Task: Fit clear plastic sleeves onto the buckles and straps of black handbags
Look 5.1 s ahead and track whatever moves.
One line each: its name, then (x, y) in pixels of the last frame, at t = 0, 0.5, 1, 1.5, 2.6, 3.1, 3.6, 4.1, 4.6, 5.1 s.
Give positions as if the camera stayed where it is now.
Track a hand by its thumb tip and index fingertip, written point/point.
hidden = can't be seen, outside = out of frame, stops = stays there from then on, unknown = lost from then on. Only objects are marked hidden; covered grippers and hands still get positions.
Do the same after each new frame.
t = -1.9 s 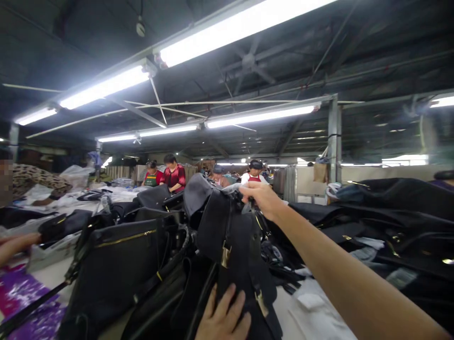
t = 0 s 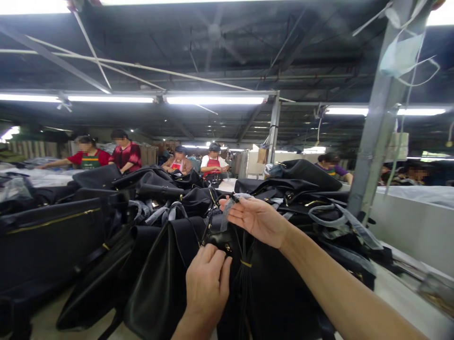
black backpack with gold zipper: (259, 283) (263, 277) (258, 295) (238, 288) (234, 272) (234, 265) (236, 265) (237, 265) (233, 278) (231, 283)
small translucent white sleeve: hidden hidden hidden hidden hidden hidden hidden hidden (268, 251) (222, 291)
left hand: (226, 258)/(227, 266) (216, 244)/(220, 255) (218, 283)/(230, 278) (205, 276)/(206, 273) (221, 260)/(218, 263) (216, 261)/(214, 259) (223, 259)/(214, 262) (222, 256)/(215, 262) (219, 258)/(216, 262) (209, 253)/(201, 269)
right hand: (235, 198)/(232, 200) (289, 222)/(286, 214) (279, 259)/(269, 229) (249, 240)/(250, 218) (256, 246)/(253, 234) (261, 249)/(263, 249) unknown

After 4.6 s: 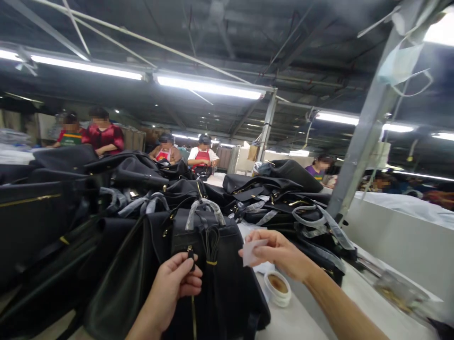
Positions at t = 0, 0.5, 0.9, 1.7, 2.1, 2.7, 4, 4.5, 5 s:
black backpack with gold zipper: (213, 281) (211, 286) (210, 292) (209, 286) (208, 287) (209, 286) (211, 283) (211, 285) (211, 280)
small translucent white sleeve: (253, 252) (199, 295) (187, 288) (192, 276) (194, 276) (193, 270) (190, 277) (190, 268) (190, 271)
left hand: (200, 258)/(196, 262) (188, 253)/(179, 270) (191, 257)/(181, 272) (193, 261)/(190, 280) (195, 259)/(190, 272) (194, 260)/(190, 267) (193, 260)/(189, 267) (193, 262)/(190, 268) (192, 257)/(192, 263)
right hand: (250, 254)/(251, 252) (201, 288)/(203, 293) (191, 284)/(191, 290) (194, 260)/(197, 265) (194, 260)/(193, 261) (201, 256)/(201, 272) (189, 257)/(190, 262) (191, 253)/(193, 260) (193, 248)/(192, 261)

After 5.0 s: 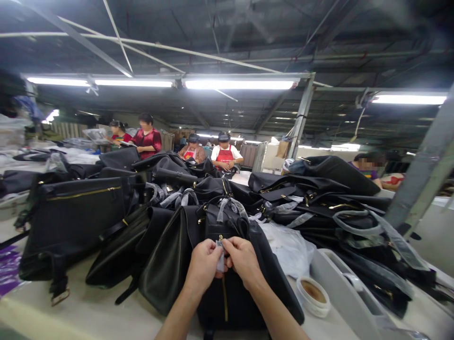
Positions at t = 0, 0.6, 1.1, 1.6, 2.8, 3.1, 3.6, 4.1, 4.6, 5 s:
small translucent white sleeve: (221, 259) (220, 256) (221, 249) (220, 259) (220, 255) (223, 255) (220, 259) (218, 255) (219, 258) (219, 261)
piece of clear tape: hidden hidden hidden hidden hidden hidden (236, 256) (220, 244) (220, 247) (220, 251)
left hand: (222, 247)/(222, 252) (218, 248)/(219, 258) (218, 254)/(226, 259) (225, 245)/(225, 258) (225, 252)/(226, 253) (226, 250)/(226, 252) (229, 249)/(224, 260) stops

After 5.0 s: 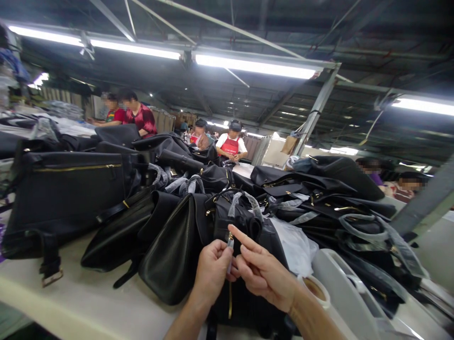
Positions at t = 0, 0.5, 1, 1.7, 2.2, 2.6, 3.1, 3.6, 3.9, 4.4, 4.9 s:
small translucent white sleeve: (230, 256) (231, 249) (230, 249) (229, 248) (230, 246) (229, 249) (230, 248) (234, 257) (235, 258) (235, 256) (236, 254)
left hand: (238, 245)/(232, 255) (232, 248)/(225, 239) (237, 244)/(233, 246) (236, 241)/(230, 245) (234, 242)/(230, 246) (232, 244)/(231, 247) (235, 241)/(231, 245) (232, 244)/(228, 244) (234, 246)/(230, 255) stops
right hand: (241, 244)/(228, 228) (236, 250)/(232, 233) (238, 258)/(236, 240) (242, 254)/(239, 241) (241, 236)/(241, 244) (245, 243)/(242, 252) (234, 250)/(232, 260) (232, 243)/(241, 252) (233, 244)/(242, 253) (233, 249)/(239, 257) (232, 243)/(241, 260)

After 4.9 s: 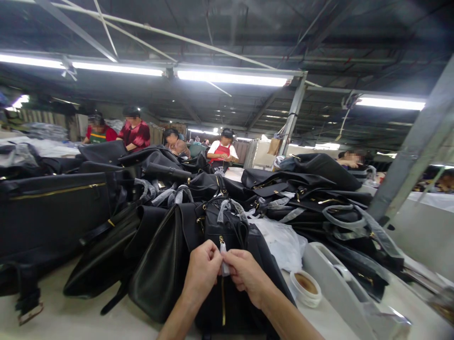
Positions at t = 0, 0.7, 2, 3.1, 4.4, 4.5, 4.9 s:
black backpack with gold zipper: (240, 276) (242, 277) (244, 267) (243, 274) (242, 270) stops
small translucent white sleeve: (224, 260) (226, 262) (225, 254) (222, 258) (221, 253) stops
left hand: (221, 252)/(219, 260) (224, 248)/(220, 255) (227, 244)/(228, 255) (226, 246)/(222, 251) (227, 237)/(222, 246) (227, 237)/(222, 246) (220, 237)/(221, 243)
right hand: (219, 249)/(230, 264) (222, 255)/(231, 265) (379, 280)/(391, 298) (299, 283)/(305, 302) (225, 243)/(227, 248) stops

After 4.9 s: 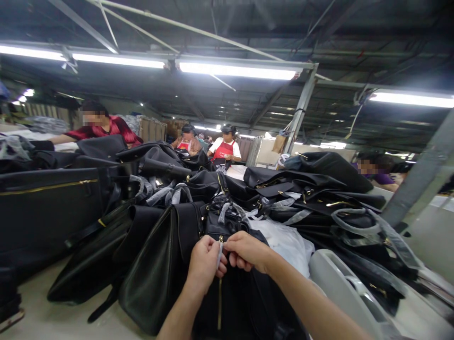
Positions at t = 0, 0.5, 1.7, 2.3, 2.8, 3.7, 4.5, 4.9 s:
black backpack with gold zipper: (243, 280) (244, 284) (243, 287) (243, 288) (241, 286) (240, 287) (239, 288) (241, 294)
small translucent white sleeve: (219, 256) (218, 254) (215, 252) (215, 253) (215, 252) (236, 252) (242, 247) (237, 262)
left hand: (219, 241)/(220, 248) (222, 242)/(219, 250) (220, 241)/(217, 249) (222, 241)/(216, 250) (222, 240)/(216, 250) (217, 244)/(218, 248) (225, 254)/(226, 254) (222, 257)/(219, 258)
right hand: (224, 247)/(227, 257) (226, 247)/(226, 251) (241, 247)/(230, 237) (239, 253)/(236, 259) (245, 254)/(246, 264) (226, 242)/(236, 248) (231, 242)/(232, 247) (227, 248)/(236, 254)

